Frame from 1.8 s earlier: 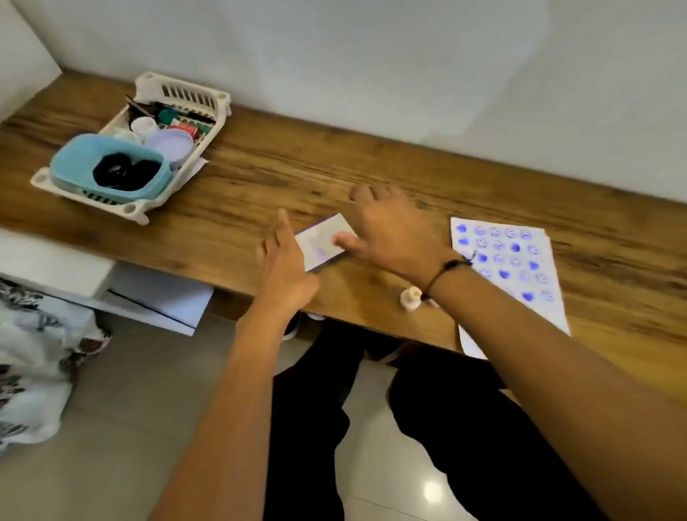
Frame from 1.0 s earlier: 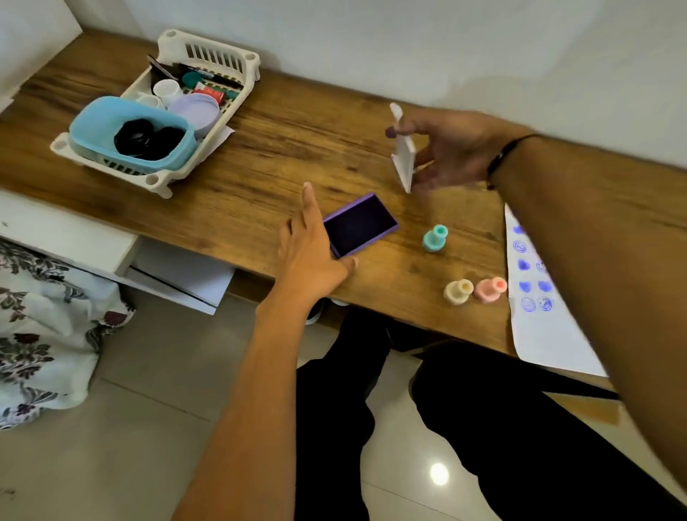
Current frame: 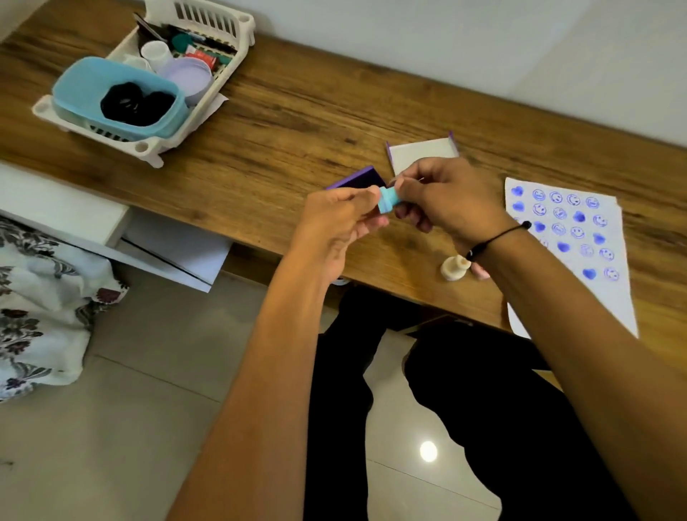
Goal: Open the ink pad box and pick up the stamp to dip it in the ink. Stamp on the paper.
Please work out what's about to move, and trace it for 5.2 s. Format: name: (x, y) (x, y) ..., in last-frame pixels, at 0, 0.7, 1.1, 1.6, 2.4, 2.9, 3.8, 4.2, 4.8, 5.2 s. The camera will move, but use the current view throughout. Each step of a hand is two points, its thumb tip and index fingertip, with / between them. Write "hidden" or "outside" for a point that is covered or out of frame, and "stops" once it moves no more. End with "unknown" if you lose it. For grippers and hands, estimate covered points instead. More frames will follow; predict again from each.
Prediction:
teal stamp: (394, 197) hidden hidden hidden (598, 280) (565, 274) (597, 275) (614, 276) (569, 221) (507, 205)
teal stamp cap: (382, 201) (325, 207) (326, 208) (330, 213) (575, 211) (571, 225) (564, 223) (554, 219) (537, 210) (488, 206)
left hand: (378, 192)/(384, 198) (321, 195)/(322, 201) (323, 197)/(324, 201) (326, 203)/(328, 207) (576, 206)/(579, 211) (571, 226)/(568, 230) (564, 230)/(559, 228) (573, 223)/(576, 229) (523, 203)/(546, 210) (481, 199)/(497, 208)
right hand: (397, 183)/(391, 190) (347, 198)/(343, 175) (344, 206)/(338, 184) (341, 209)/(335, 184) (599, 277)/(595, 273) (576, 273)/(576, 258) (587, 266)/(590, 253) (616, 265)/(627, 275) (577, 213)/(587, 223) (500, 194)/(499, 197)

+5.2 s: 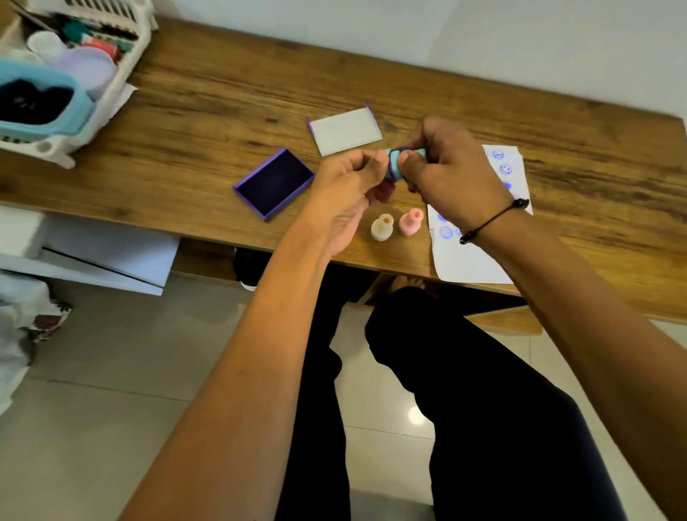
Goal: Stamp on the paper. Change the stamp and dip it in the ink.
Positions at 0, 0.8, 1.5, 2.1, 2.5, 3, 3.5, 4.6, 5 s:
teal stamp: (406, 161) (382, 188) (384, 187) stops
cream stamp: (382, 227) (382, 227) (341, 187) (280, 159) (270, 182) (269, 182) (269, 182) (508, 225) (516, 223)
cream stamp cap: hidden hidden (329, 193) (261, 186) (235, 187) (230, 186) (236, 176) (479, 217) (475, 216)
left hand: (385, 159)/(398, 165) (343, 174)/(362, 181) (321, 191)/(329, 190) (258, 176)/(260, 180) (228, 172)/(230, 182) (224, 171)/(226, 182) (232, 162)/(233, 173) (478, 202)/(483, 219) (475, 199)/(476, 207)
right hand: (398, 152)/(397, 154) (380, 179)/(383, 166) (341, 176)/(344, 174) (279, 156)/(268, 153) (270, 183)/(259, 162) (259, 189)/(249, 176) (265, 177)/(254, 163) (511, 219)/(511, 213) (502, 225)/(507, 216)

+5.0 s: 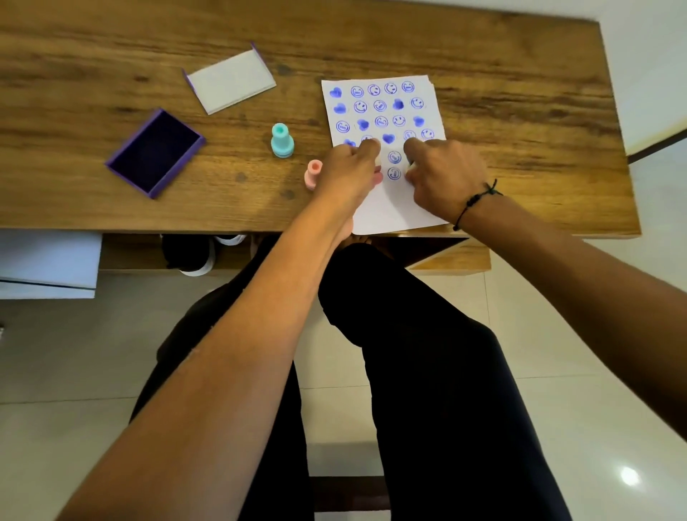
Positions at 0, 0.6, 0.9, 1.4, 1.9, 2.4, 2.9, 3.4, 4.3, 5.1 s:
cream stamp: (427, 162) (437, 156) (442, 154) (443, 151) (385, 142) (290, 156) (251, 172) (265, 184) stops
cream stamp cap: (378, 160) (381, 161) (385, 164) (385, 166) (370, 156) (284, 157) hidden hidden hidden hidden
pink stamp: (313, 174) (313, 174) (313, 174) (313, 174) (313, 174) (313, 174) hidden hidden (165, 144) hidden
pink stamp cap: hidden hidden hidden hidden hidden hidden hidden hidden (147, 165) (106, 175)
left hand: (374, 141)/(379, 149) (379, 144)/(380, 155) (382, 148)/(383, 162) (385, 145)/(390, 162) (368, 145)/(374, 156) (278, 146)/(291, 162) (234, 167)/(245, 179) (218, 175)/(230, 173) (146, 154)/(147, 160) (100, 162)/(106, 172)
right hand: (412, 166)/(417, 155) (412, 169)/(404, 158) (451, 144)/(447, 143) (446, 142)/(448, 149) (391, 125)/(385, 130) (284, 137)/(287, 149) (243, 156)/(243, 163) (280, 160)/(292, 131) (161, 124)/(149, 132) (139, 158)/(123, 144)

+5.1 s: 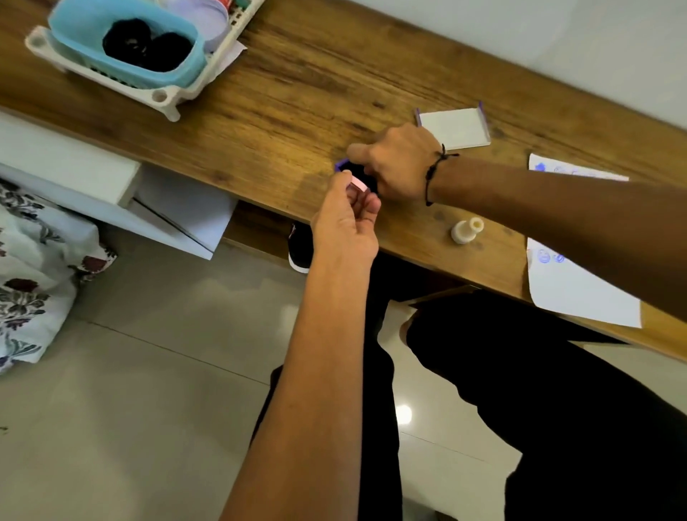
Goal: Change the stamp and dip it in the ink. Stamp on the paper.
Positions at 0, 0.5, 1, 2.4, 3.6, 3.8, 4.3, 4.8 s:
pink stamp: hidden hidden (535, 180) hidden outside outside (611, 251) (539, 227)
pink stamp cap: (359, 184) (362, 183) (480, 174) hidden hidden hidden (591, 249) hidden
left hand: (357, 171)/(364, 183) (360, 169)/(370, 180) (482, 169)/(492, 171) (612, 263)/(618, 268) (618, 267)/(622, 272) (616, 266)/(621, 270) (583, 242)/(607, 250) (494, 212)/(516, 224)
right hand: (366, 172)/(354, 156) (375, 164)/(366, 156) (538, 173)/(534, 175) (612, 265)/(612, 246) outside outside (616, 233)/(605, 238) (543, 209)/(539, 204)

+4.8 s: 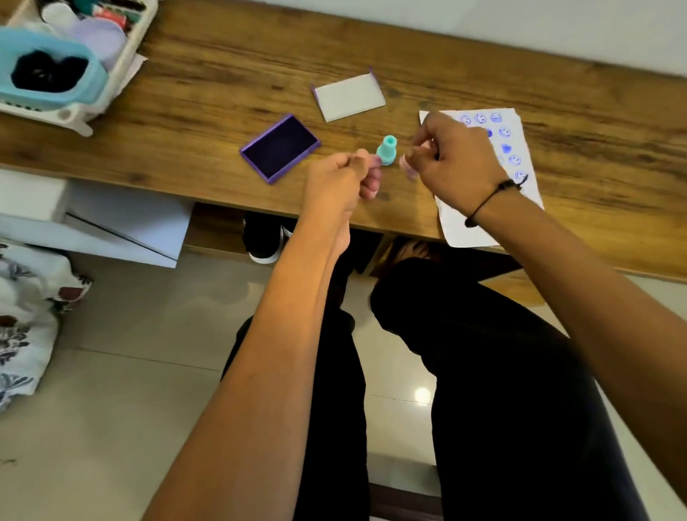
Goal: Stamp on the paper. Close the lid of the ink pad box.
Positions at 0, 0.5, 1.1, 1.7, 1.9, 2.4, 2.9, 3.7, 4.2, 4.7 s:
white ink pad lid: (349, 97) (349, 97) (359, 81) (289, 112) (282, 149) (281, 155) (271, 149) stops
pink stamp: (410, 164) (405, 183) stops
left hand: (368, 158)/(385, 164) (331, 112)/(339, 105) (365, 24)/(341, 59) (246, 58)/(267, 81) (208, 74)/(232, 106) (242, 67)/(267, 101) (237, 71)/(268, 105) stops
right hand: (410, 147)/(410, 144) (406, 74)/(413, 76) (378, 51)/(369, 55) (249, 102)/(294, 85) (253, 170)/(298, 121) (255, 176)/(294, 132) (241, 167)/(282, 130) (246, 166)/(282, 125) (240, 166)/(280, 129) (240, 166)/(282, 125)

